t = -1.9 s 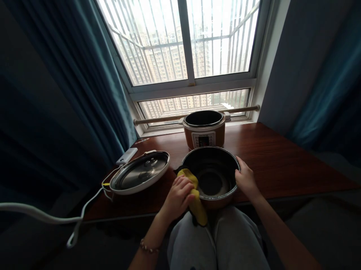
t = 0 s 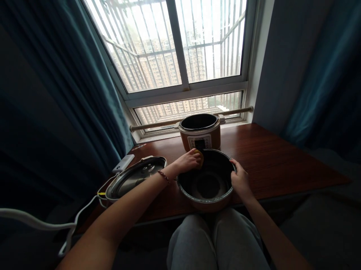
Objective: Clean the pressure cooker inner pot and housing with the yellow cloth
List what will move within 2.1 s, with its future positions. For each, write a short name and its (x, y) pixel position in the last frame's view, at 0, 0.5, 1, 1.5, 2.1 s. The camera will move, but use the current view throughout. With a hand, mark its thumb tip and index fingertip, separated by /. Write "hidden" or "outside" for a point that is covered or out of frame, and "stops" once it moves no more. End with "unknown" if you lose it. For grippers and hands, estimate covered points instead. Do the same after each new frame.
yellow cloth: (200, 158) (190, 170) (178, 183) (198, 215) (201, 211)

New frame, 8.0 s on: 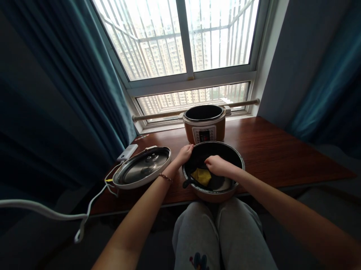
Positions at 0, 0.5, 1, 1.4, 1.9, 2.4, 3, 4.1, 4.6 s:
yellow cloth: (202, 176) (215, 174) (226, 172) (206, 153) (232, 154) (218, 189) (225, 185) (228, 181) (227, 186)

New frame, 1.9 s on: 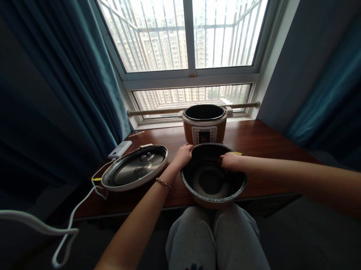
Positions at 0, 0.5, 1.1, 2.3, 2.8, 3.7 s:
yellow cloth: (232, 157) (218, 195) (225, 190) (227, 186) (226, 191) (206, 187)
right hand: (221, 170)/(221, 168) (222, 197)/(212, 202) (230, 191)/(227, 198) (216, 181)/(214, 177) (220, 198)/(218, 201) (233, 159)/(235, 148)

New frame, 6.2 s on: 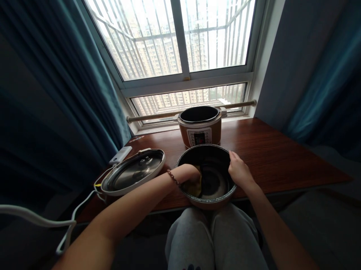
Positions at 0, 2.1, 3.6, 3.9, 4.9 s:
yellow cloth: (193, 184) hidden (222, 174) (215, 190) (216, 193)
left hand: (207, 173)/(206, 171) (180, 161)/(184, 158) stops

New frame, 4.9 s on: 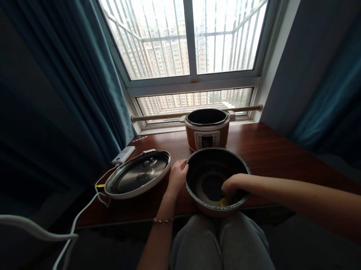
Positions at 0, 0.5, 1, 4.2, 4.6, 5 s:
yellow cloth: (226, 200) (223, 187) (220, 176) hidden (195, 182) (212, 200)
right hand: (232, 208)/(233, 203) (231, 191)/(229, 189) (221, 178)/(219, 177) (237, 161)/(232, 158) stops

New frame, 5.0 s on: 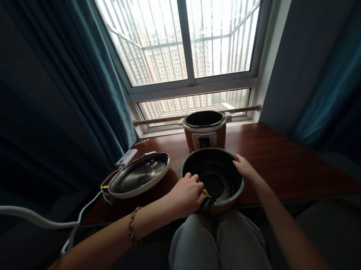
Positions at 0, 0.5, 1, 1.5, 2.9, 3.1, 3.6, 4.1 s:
yellow cloth: (205, 197) (213, 199) (204, 195) (196, 195) hidden (226, 160) (206, 151) (223, 157)
left hand: (204, 193)/(201, 196) (212, 195)/(207, 198) (202, 193)/(202, 195) (189, 189)/(192, 176) (183, 173)/(183, 165) stops
right hand: (232, 161)/(228, 158) (232, 161)/(228, 158) (232, 160)/(230, 154) (191, 188)/(191, 189) unknown

